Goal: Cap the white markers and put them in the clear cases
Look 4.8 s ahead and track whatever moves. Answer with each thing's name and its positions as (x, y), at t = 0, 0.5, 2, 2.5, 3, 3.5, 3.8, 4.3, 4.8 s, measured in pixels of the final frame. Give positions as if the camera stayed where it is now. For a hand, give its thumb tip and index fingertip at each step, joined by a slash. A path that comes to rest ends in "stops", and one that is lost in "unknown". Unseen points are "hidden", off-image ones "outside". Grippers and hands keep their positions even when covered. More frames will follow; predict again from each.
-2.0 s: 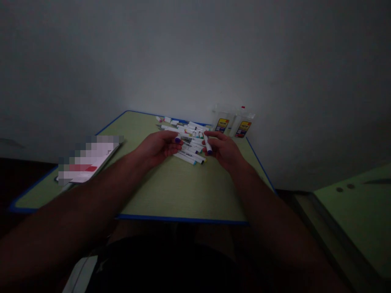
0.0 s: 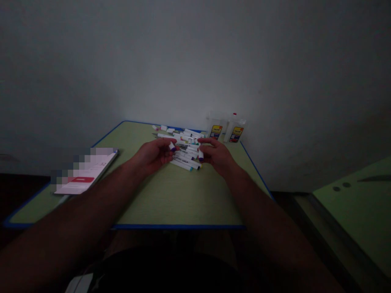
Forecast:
right hand: (198, 148)/(198, 141) (198, 148)/(197, 141) (197, 149)/(196, 142) (197, 149)/(197, 142) (197, 149)/(197, 142) (199, 148)/(201, 141) (199, 148)/(200, 144) (201, 148)/(201, 147) (199, 151)/(198, 151)

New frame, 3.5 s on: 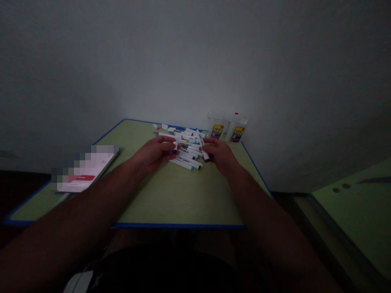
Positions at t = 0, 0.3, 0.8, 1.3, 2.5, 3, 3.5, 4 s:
white marker with purple end: (203, 148) (203, 149) (198, 149) (195, 149) (193, 151) (192, 152) (193, 151) (191, 145)
left hand: (176, 147)/(174, 141) (176, 146)/(174, 142) (174, 143)/(172, 141) (176, 145)/(174, 143) (181, 151)/(178, 150) (180, 153)/(179, 152) (182, 150)/(180, 147) (175, 146)/(173, 143)
right hand: (200, 148)/(202, 141) (201, 148)/(202, 144) (202, 148)/(202, 146) (200, 151)/(199, 150) (198, 154)/(197, 154) (197, 155)/(197, 154) (198, 151)/(197, 150) (198, 150)/(199, 142)

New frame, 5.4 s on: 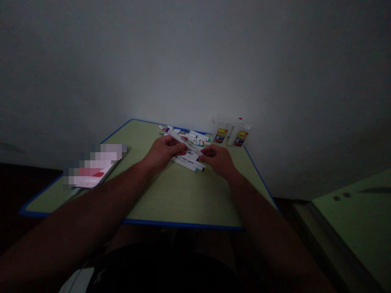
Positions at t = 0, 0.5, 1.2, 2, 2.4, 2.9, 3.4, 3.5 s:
white marker with purple end: (186, 146) (184, 142) (186, 153) (198, 148) (200, 145) (205, 139) (254, 110) (260, 110)
white cap with purple top: (172, 133) (169, 129) (201, 140) hidden hidden hidden hidden hidden
left hand: (188, 147)/(187, 140) (184, 144)/(186, 140) (188, 151)/(191, 149) (185, 152)/(188, 148) (185, 148)/(184, 144) (185, 146)/(184, 143) (182, 148)/(183, 147) (181, 147)/(183, 147)
right hand: (198, 158)/(200, 154) (197, 158)/(199, 154) (204, 146)/(204, 144) (213, 143)/(214, 143) (215, 141)/(217, 141) (222, 131)/(225, 132) (275, 107)/(279, 105) (281, 105)/(284, 103)

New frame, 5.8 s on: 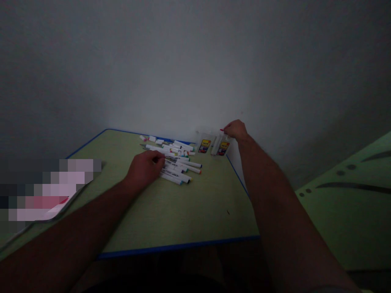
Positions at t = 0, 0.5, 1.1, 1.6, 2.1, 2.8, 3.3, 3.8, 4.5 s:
left hand: (163, 159)/(165, 160) (162, 159)/(165, 160) (150, 151)/(154, 150) (135, 144)/(137, 140) (125, 142)/(126, 139) (130, 143)/(131, 141) (132, 144)/(133, 142) stops
right hand: (224, 130)/(227, 128) (226, 127)/(226, 127) (210, 142)/(209, 142) (198, 158)/(197, 162) (191, 167)/(187, 165) (183, 176)/(179, 172) (179, 184)/(173, 177) (174, 189)/(172, 180) (176, 184)/(173, 179)

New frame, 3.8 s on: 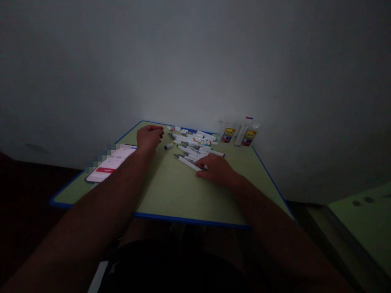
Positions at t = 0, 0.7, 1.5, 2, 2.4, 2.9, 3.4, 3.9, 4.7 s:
white marker with turquoise end: (190, 164) (190, 164) (204, 151) (208, 149) (222, 140) (228, 138) (232, 135) (232, 135) (216, 143)
left hand: (162, 132)/(163, 130) (163, 132)/(164, 130) (167, 134)/(168, 132) (169, 135)/(170, 133) (176, 140)/(178, 139) (201, 140)/(202, 140) (209, 143)/(207, 143) (208, 143)/(206, 143) (188, 145)/(189, 140)
right hand: (197, 174)/(195, 166) (198, 169)/(196, 165) (206, 156)/(203, 150) (209, 154)/(205, 148) (220, 147)/(220, 144) (223, 146)/(223, 142) (223, 143)/(224, 140) (223, 143)/(224, 139) (213, 148)/(214, 141)

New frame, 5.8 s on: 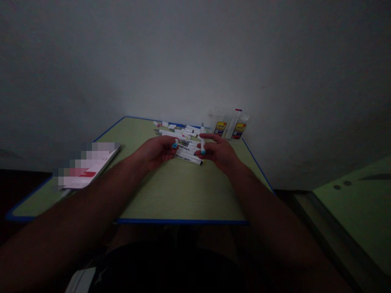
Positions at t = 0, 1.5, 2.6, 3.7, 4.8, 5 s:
white marker with turquoise end: (203, 140) (202, 146) (197, 132) (195, 143) stops
white cap with turquoise top: (175, 145) (175, 145) (171, 138) (178, 141) (176, 139) (174, 142)
left hand: (178, 143)/(180, 140) (178, 143)/(181, 141) (173, 138)/(173, 136) (177, 142)/(177, 139) stops
right hand: (203, 148)/(200, 136) (201, 143)/(202, 140) (205, 141)/(207, 140) (204, 143)/(205, 144) (202, 147)/(203, 143) (201, 144)/(206, 139)

